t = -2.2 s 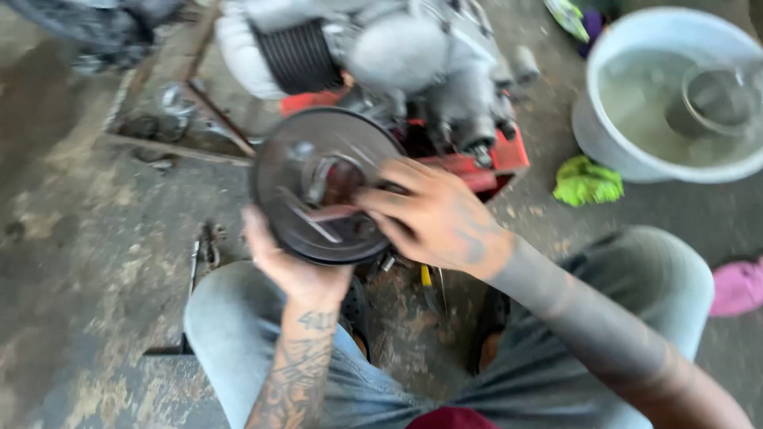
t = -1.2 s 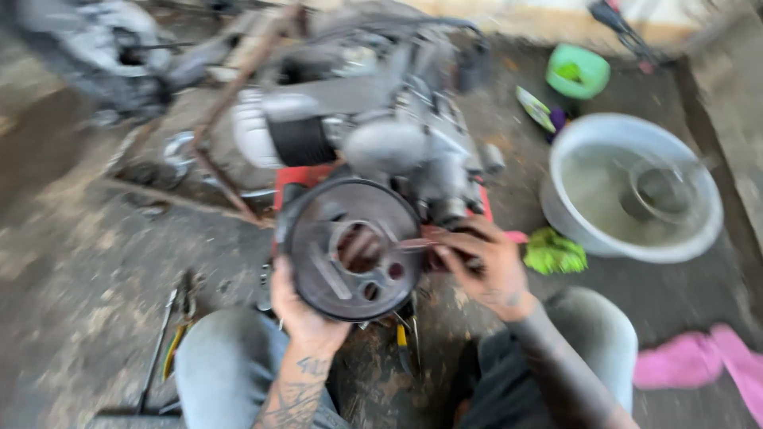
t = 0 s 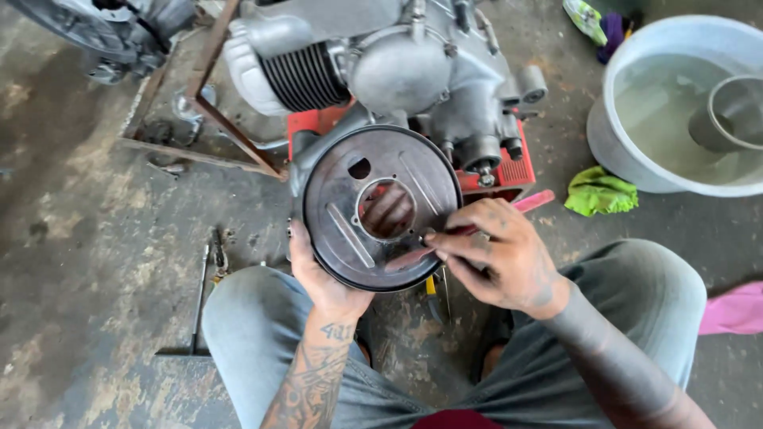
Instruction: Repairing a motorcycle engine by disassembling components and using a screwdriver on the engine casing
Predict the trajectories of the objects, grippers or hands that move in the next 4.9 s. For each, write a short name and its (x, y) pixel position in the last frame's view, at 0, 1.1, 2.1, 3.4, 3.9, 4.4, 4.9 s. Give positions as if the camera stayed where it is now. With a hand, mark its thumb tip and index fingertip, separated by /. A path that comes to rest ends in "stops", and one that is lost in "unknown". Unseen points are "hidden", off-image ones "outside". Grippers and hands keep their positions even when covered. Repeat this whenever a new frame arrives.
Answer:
round dark metal brake backing plate: (384, 209) (338, 199) (398, 223) (490, 262) (487, 287) (488, 279) (488, 279)
thin pink-red handled brush: (469, 230) (443, 259) (502, 195) (557, 264) (516, 288) stops
left hand: (285, 229)/(323, 192) (267, 226)/(296, 184) (327, 231)/(363, 199) (326, 226)/(360, 202) (339, 227)/(372, 208) (314, 229)/(352, 208) (275, 237)/(313, 212)
right hand: (438, 252)/(425, 240) (418, 272)/(406, 260) (479, 202)/(476, 188) (508, 261)/(515, 266) (477, 311)/(484, 308) (485, 301)/(488, 301) (483, 300)/(488, 300)

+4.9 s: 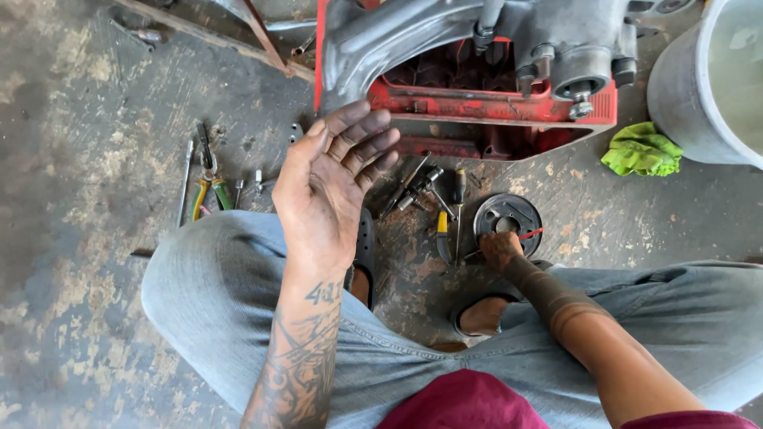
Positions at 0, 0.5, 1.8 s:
thin pink-red handled brush: (525, 236) (497, 228) (420, 224)
left hand: (314, 135)/(366, 108) (292, 141)/(349, 115) (393, 234)/(407, 207)
right hand: (486, 245)/(490, 245) (454, 239)/(450, 233) (407, 219)/(401, 210)

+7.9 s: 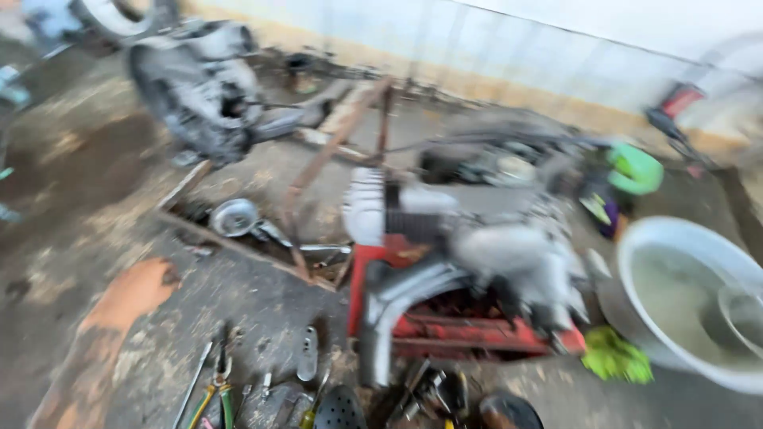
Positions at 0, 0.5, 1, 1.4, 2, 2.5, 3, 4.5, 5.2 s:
thin pink-red handled brush: hidden (641, 394) (565, 374) (579, 349) (576, 362) (573, 373) (579, 364) stops
left hand: (170, 290)/(168, 285) outside outside/(542, 403) (572, 421)/(550, 374) (577, 410)/(550, 385) (563, 413)/(544, 393) (550, 386)/(538, 323) (536, 374)/(531, 317) (542, 380)/(534, 321)

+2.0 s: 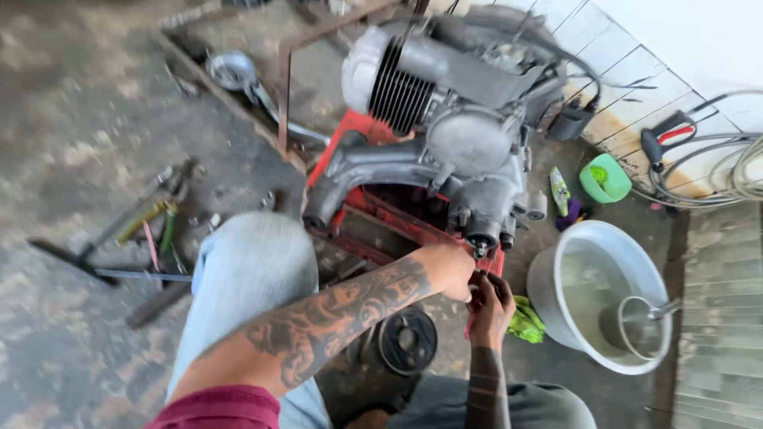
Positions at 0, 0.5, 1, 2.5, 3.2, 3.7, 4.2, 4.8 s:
left hand: (466, 294)/(455, 277) (455, 295)/(447, 280) (453, 264)/(465, 218) (447, 251)/(463, 213) (449, 255)/(463, 216) (449, 257)/(465, 215) (448, 258)/(466, 215) (441, 257)/(462, 215)
right hand: (486, 278)/(486, 275) (482, 276)/(477, 273) (482, 281)/(468, 289) (480, 283)/(464, 288) (480, 283)/(466, 286) (478, 285)/(463, 291) (481, 285)/(466, 292) (478, 281)/(466, 283)

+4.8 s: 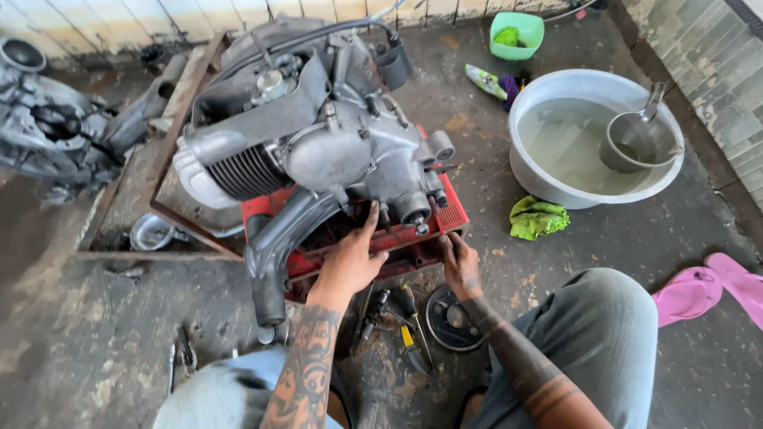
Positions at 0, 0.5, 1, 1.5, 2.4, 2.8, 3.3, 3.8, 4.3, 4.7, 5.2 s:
thin pink-red handled brush: (441, 234) (440, 235) (444, 235) (441, 228) (438, 234) (407, 243) (406, 249) (410, 240) (422, 243) stops
left hand: (384, 258)/(374, 209) (383, 258)/(373, 208) (383, 259)/(373, 209) (382, 259)/(374, 210) (382, 258)/(374, 209) (381, 258)/(374, 210) (378, 257)/(375, 211) (359, 281)/(354, 263) (322, 265)/(318, 263) (342, 253)/(332, 242) (314, 260)/(324, 256)
right hand: (444, 239)/(439, 246) (440, 239)/(436, 254) (446, 238)/(440, 253) (442, 234)/(435, 250) (438, 238)/(431, 258) (409, 254)/(406, 265) (409, 259)/(404, 269) (418, 254)/(416, 266) (429, 254)/(426, 269) (424, 254)/(419, 248) (472, 253)/(472, 248)

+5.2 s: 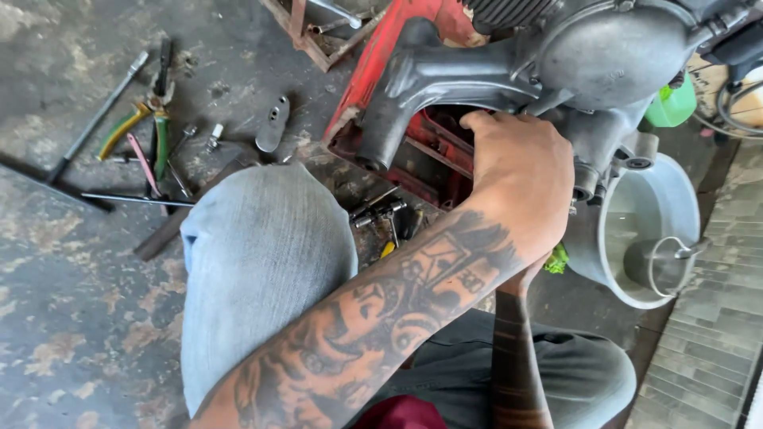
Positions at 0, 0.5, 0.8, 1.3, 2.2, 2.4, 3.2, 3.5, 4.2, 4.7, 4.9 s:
thin pink-red handled brush: (525, 204) (527, 202) (527, 208) (532, 208) (533, 209) (550, 199) (520, 208) (516, 204) (527, 212) stops
left hand: (529, 163)/(525, 165) (530, 174)/(511, 165) (506, 166)/(494, 158) (507, 178)/(493, 172) (509, 201)/(489, 184) (504, 204)/(485, 179) (495, 208)/(478, 176) (496, 207)/(478, 178) (492, 202)/(477, 175) stops
right hand: (552, 256)/(553, 251) (523, 217)/(521, 218) (529, 223)/(528, 226) (528, 225)/(528, 228) (528, 227)/(524, 231) (540, 218)/(530, 220) (517, 223)/(496, 227) (513, 224)/(499, 222) (529, 227)/(511, 230) (521, 227)/(502, 239) (524, 228)/(502, 241)

